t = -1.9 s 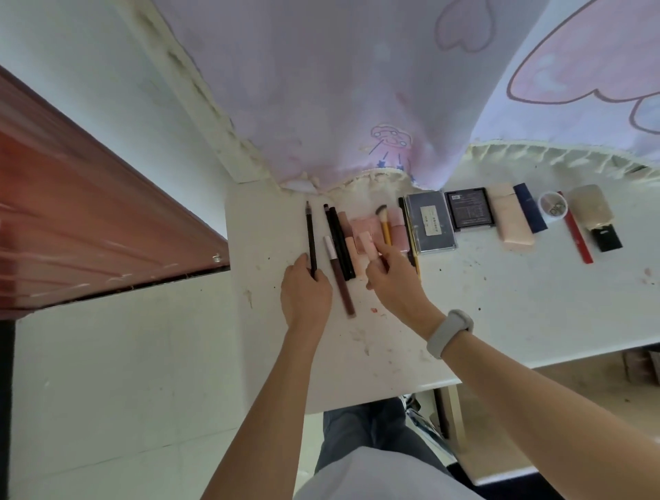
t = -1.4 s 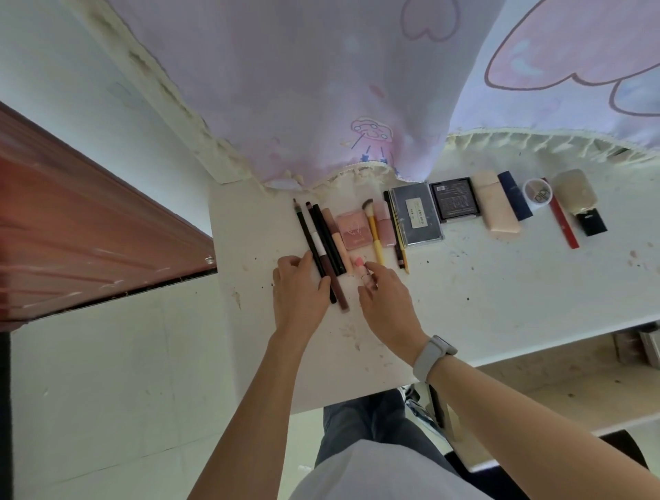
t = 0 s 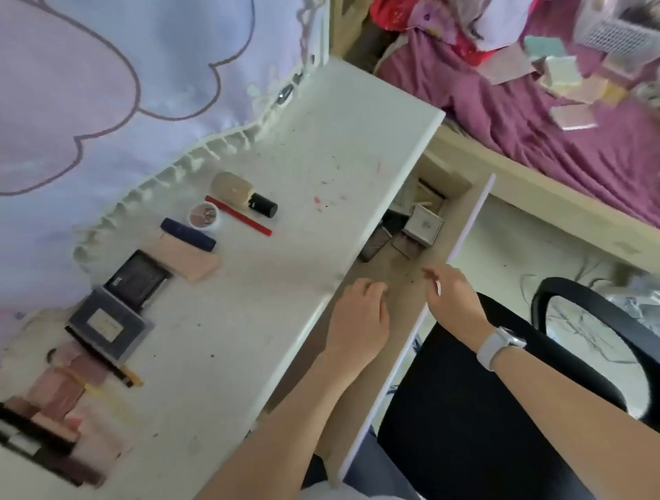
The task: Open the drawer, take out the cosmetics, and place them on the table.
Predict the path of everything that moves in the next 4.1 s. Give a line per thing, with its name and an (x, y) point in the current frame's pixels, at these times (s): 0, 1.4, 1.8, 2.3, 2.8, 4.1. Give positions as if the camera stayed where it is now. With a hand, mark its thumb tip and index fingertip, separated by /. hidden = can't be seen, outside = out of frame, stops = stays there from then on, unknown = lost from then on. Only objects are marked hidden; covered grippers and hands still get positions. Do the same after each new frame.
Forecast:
dark rectangular foundation bottle: (379, 237) (373, 248) (263, 315) (204, 324) (202, 323) (199, 330)
silver square compact: (423, 225) (414, 205) (310, 269) (242, 291) (231, 297) (232, 297)
left hand: (381, 296)/(386, 279) (377, 269)/(368, 231) (236, 341)/(261, 303) (208, 355)/(199, 317) (231, 339)/(203, 314) (396, 249)/(390, 240)
right hand: (430, 280)/(422, 267) (394, 212)/(428, 179) (308, 296)/(297, 241) (263, 296)/(224, 281) (267, 309)/(239, 294) (430, 214)/(424, 199)

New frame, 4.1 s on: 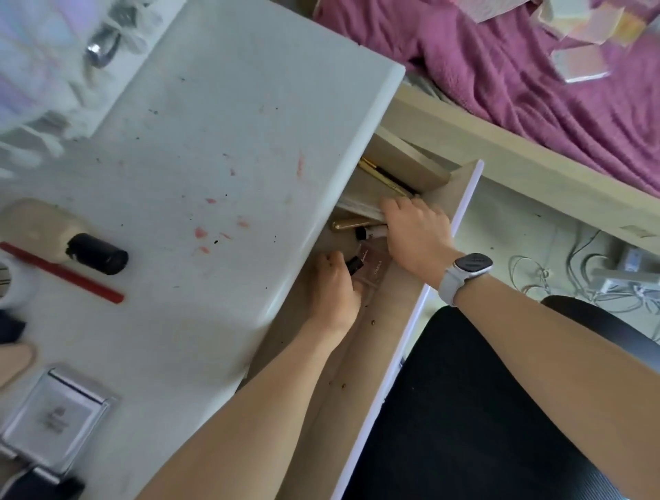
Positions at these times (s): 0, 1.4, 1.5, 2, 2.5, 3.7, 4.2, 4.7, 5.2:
clear false eyelash box: (369, 194) (204, 113) stops
beige concealer tube with black cap: (352, 267) (172, 254) (168, 266) (134, 331) (78, 350) stops
small pink eyeshadow palette: (371, 265) (371, 265) (371, 265) (371, 265) (371, 265) (370, 282) (257, 266) (204, 280) (183, 313)
gold mascara tube: (356, 223) (356, 223) (356, 223) (356, 223) (356, 223) (362, 240) (371, 215) (230, 229) (204, 277)
left hand: (351, 277)/(342, 263) (169, 246)/(160, 221) (171, 257)/(151, 232) (100, 326)/(87, 317) (40, 405)/(23, 367) (361, 286)/(363, 277) (247, 261)/(247, 217) (193, 292)/(186, 263) (193, 349)/(168, 311)
right hand: (395, 227)/(387, 203) (277, 188)/(238, 154) (270, 188)/(235, 154) (157, 345)/(155, 318) (123, 374)/(124, 345) (384, 237)/(379, 222) (369, 229)/(366, 212) (244, 243)/(241, 217) (238, 295)/(217, 273)

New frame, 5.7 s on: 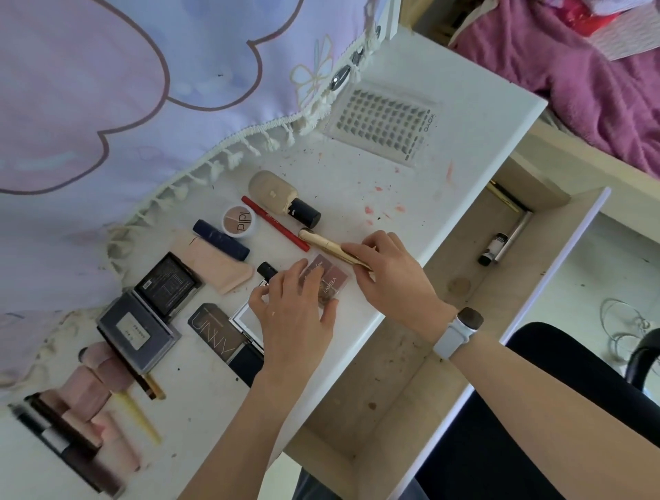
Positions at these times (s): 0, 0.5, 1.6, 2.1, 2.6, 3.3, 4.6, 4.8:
slim silver cosmetic pen: (514, 235) (514, 235) (509, 246) (471, 285) (454, 287) (390, 260) (321, 158) (322, 160)
small white bottle with black cap: (493, 248) (493, 248) hidden hidden hidden (387, 288) hidden hidden
pair of yellow makeup brushes: (506, 198) (506, 198) (479, 214) (458, 227) (460, 236) (457, 208) (366, 175) (349, 165)
left hand: (332, 302)/(314, 273) (356, 292)/(348, 269) (502, 250)/(497, 258) (466, 305)/(458, 298) (448, 306)/(449, 301) (370, 203)/(393, 244) (355, 220)/(345, 162) (370, 213)/(342, 173)
right hand: (358, 262)/(343, 245) (402, 256)/(391, 235) (506, 201)/(500, 202) (479, 226)/(477, 221) (484, 236)/(472, 230) (454, 227)/(438, 215) (415, 225)/(396, 198) (401, 201)/(381, 182)

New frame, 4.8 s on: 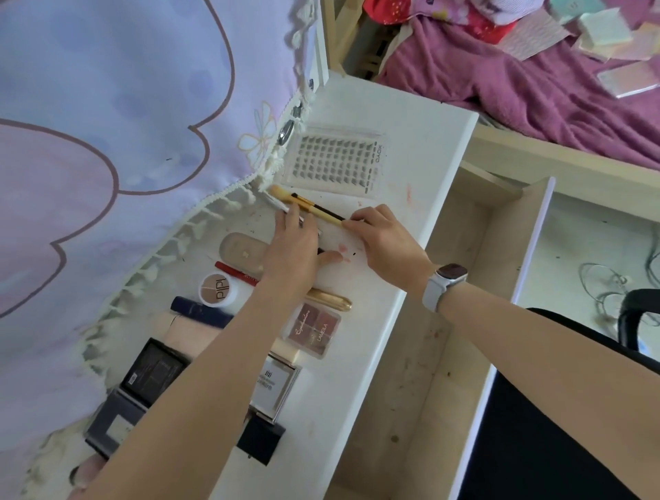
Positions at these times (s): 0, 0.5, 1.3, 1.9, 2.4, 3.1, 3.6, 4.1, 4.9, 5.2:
small white bottle with black cap: hidden (314, 247) (295, 243) stops
white oval bottle: hidden hidden hidden (428, 323) (423, 301) (455, 323) (455, 323) (455, 323) (450, 323) (433, 321)
clear eyeshadow palette: hidden hidden hidden hidden hidden hidden (375, 243) (391, 254) (406, 315) (402, 323)
left hand: (344, 250)/(308, 216) (322, 248)/(304, 211) (394, 340)/(392, 312) (386, 384)/(366, 349) (399, 321)/(391, 283) (406, 276)/(374, 250) (403, 277)/(377, 246) (411, 285)/(400, 255) (405, 329)/(392, 296) (410, 345)/(383, 302)
right hand: (371, 232)/(348, 218) (369, 256)/(346, 227) (450, 352)/(429, 324) (480, 403)/(465, 371) (486, 399)/(471, 363) (498, 372)/(480, 341) (501, 361)/(487, 323) (495, 360)/(484, 324) (480, 330)/(460, 312) (445, 318)/(425, 289)

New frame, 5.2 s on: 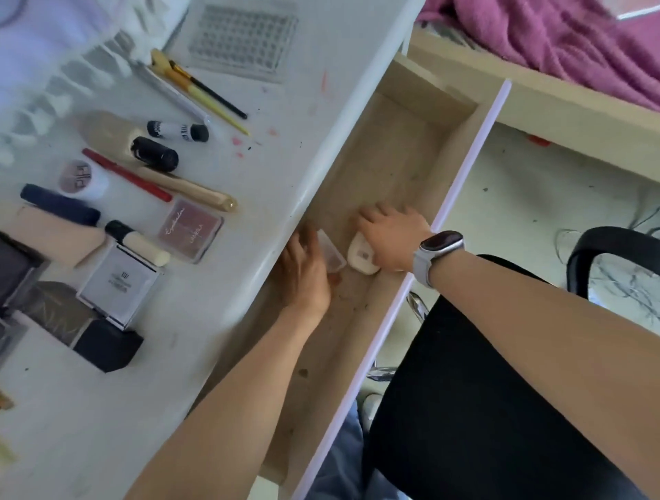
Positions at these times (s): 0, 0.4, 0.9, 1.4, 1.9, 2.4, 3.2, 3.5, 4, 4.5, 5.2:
white oval bottle: (363, 254) (358, 258) (353, 265) (352, 275) (316, 314) (107, 405) (66, 356) stops
clear eyeshadow palette: (328, 253) (326, 300) (328, 322) (326, 328) (290, 390) (61, 479) (42, 421) (52, 413) (64, 418) (54, 422) (54, 422)
tiny clear square case: hidden hidden hidden hidden hidden hidden hidden (3, 484) (33, 479) (25, 484) (25, 484)
wooden drawer with lilac front: (356, 278) (356, 278) (356, 278) (356, 278) (356, 278) (356, 278) (356, 278) (356, 278) (356, 278) (356, 278) (344, 285)
left hand: (335, 277)/(308, 227) (319, 298)/(312, 285) (320, 327)/(312, 306) (317, 331)/(309, 315) (272, 383)/(263, 365) outside/(16, 492) (19, 451)/(7, 435) outside (52, 487)/(18, 463) (82, 494)/(52, 476) (346, 427)/(339, 403)
right hand: (372, 247)/(355, 216) (366, 260)/(363, 233) (361, 263)/(359, 238) (358, 276)/(355, 249) (320, 337)/(320, 301) (100, 440)/(98, 398) (114, 443)/(70, 415) (120, 444)/(77, 410) (123, 452)/(87, 412) (143, 447)/(118, 407) (391, 305)/(392, 305)

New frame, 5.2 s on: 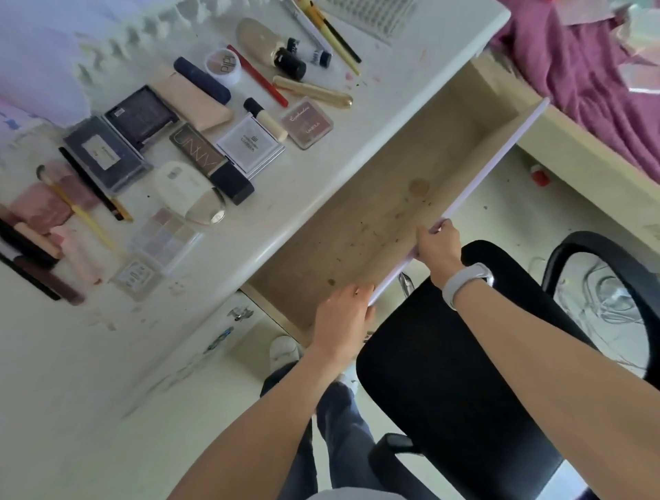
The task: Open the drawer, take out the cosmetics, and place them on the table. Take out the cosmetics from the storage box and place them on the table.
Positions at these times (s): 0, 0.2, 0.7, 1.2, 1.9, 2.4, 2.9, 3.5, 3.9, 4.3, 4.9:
wooden drawer with lilac front: (397, 206) (401, 204) (403, 179) (379, 160) (395, 220) hidden hidden hidden hidden hidden hidden
left hand: (371, 311)/(370, 293) (367, 311)/(368, 294) (338, 273)/(335, 250) (299, 251)/(287, 212) (440, 475)/(458, 439) outside outside outside outside outside outside
right hand: (424, 233)/(426, 231) (425, 232)/(429, 230) (402, 190)/(411, 184) (376, 181)/(389, 149) outside outside outside outside outside outside outside

